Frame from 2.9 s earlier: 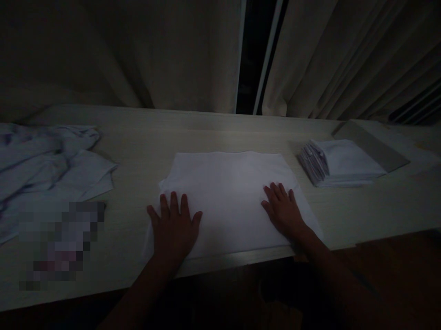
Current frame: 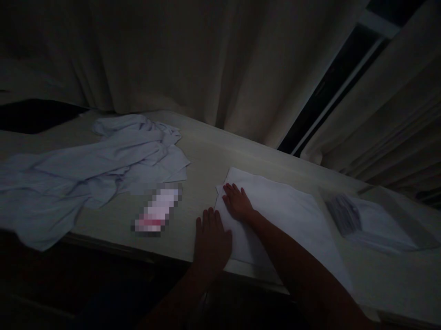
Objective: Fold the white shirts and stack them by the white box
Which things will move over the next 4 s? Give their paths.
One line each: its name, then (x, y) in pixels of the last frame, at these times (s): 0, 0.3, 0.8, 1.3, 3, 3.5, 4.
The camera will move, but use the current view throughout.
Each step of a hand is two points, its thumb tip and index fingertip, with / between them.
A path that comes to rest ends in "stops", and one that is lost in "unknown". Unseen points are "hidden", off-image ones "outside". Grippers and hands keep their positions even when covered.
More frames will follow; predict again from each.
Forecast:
left hand: (229, 230)/(218, 212) (228, 231)/(218, 212) (228, 230)/(219, 212) (231, 230)/(220, 211) (375, 321)/(381, 295) unknown
right hand: (224, 197)/(224, 187) (224, 181)/(227, 173) (225, 175)/(228, 168) (262, 252)/(262, 229) (311, 215)/(316, 211) (303, 197)/(310, 196) (312, 195)/(315, 191)

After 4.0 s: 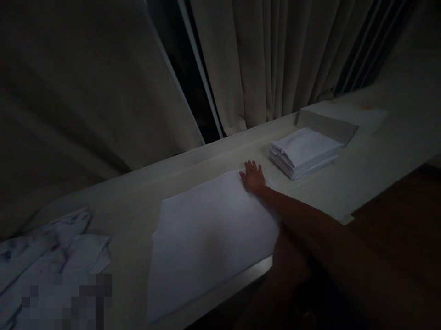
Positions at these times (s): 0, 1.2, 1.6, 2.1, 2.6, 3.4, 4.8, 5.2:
white shirt: (210, 231) (210, 231) (210, 231) (210, 231) (224, 252) (225, 268) (216, 236) (218, 239)
right hand: (240, 172)/(246, 164) (252, 207)/(251, 195) (277, 231)/(276, 211) (312, 242)/(296, 229) (315, 248)/(306, 245) (335, 250)/(320, 241) (282, 214)/(281, 201) (289, 213)/(285, 202)

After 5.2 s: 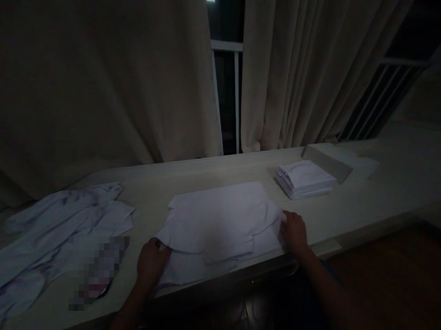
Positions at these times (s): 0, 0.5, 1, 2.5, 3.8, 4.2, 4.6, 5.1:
left hand: (171, 242)/(164, 243) (193, 245)/(191, 262) (223, 262)/(223, 251) (224, 260)/(224, 265) (165, 234)/(160, 231) (169, 234)/(163, 231) (173, 234)/(172, 228) (177, 234)/(171, 231)
right hand: (283, 221)/(282, 212) (242, 228)/(241, 225) (240, 241)/(239, 235) (244, 247)/(241, 246) (227, 221)/(226, 221) stops

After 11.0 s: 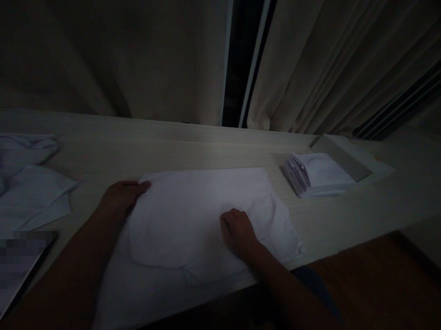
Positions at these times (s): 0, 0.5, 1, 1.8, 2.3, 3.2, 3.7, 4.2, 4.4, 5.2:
left hand: (152, 185)/(143, 187) (147, 186)/(140, 184) (131, 184)/(122, 182) (163, 197)/(149, 184) (118, 241)/(113, 236) unknown

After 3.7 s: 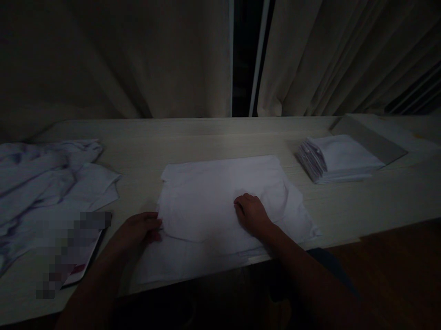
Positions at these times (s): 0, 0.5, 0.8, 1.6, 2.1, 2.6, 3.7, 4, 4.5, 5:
left hand: (164, 221)/(161, 221) (165, 214)/(162, 220) (165, 215)/(159, 221) (162, 216)/(155, 220) (180, 215)/(173, 196) (185, 207)/(176, 189) unknown
right hand: (238, 205)/(236, 205) (238, 205)/(235, 205) (238, 205)/(236, 205) (238, 205)/(236, 205) (238, 205)/(236, 205) (262, 196)/(260, 191) (292, 194)/(295, 190) (292, 194)/(296, 187) (292, 190)/(288, 193) (286, 191)/(289, 193)

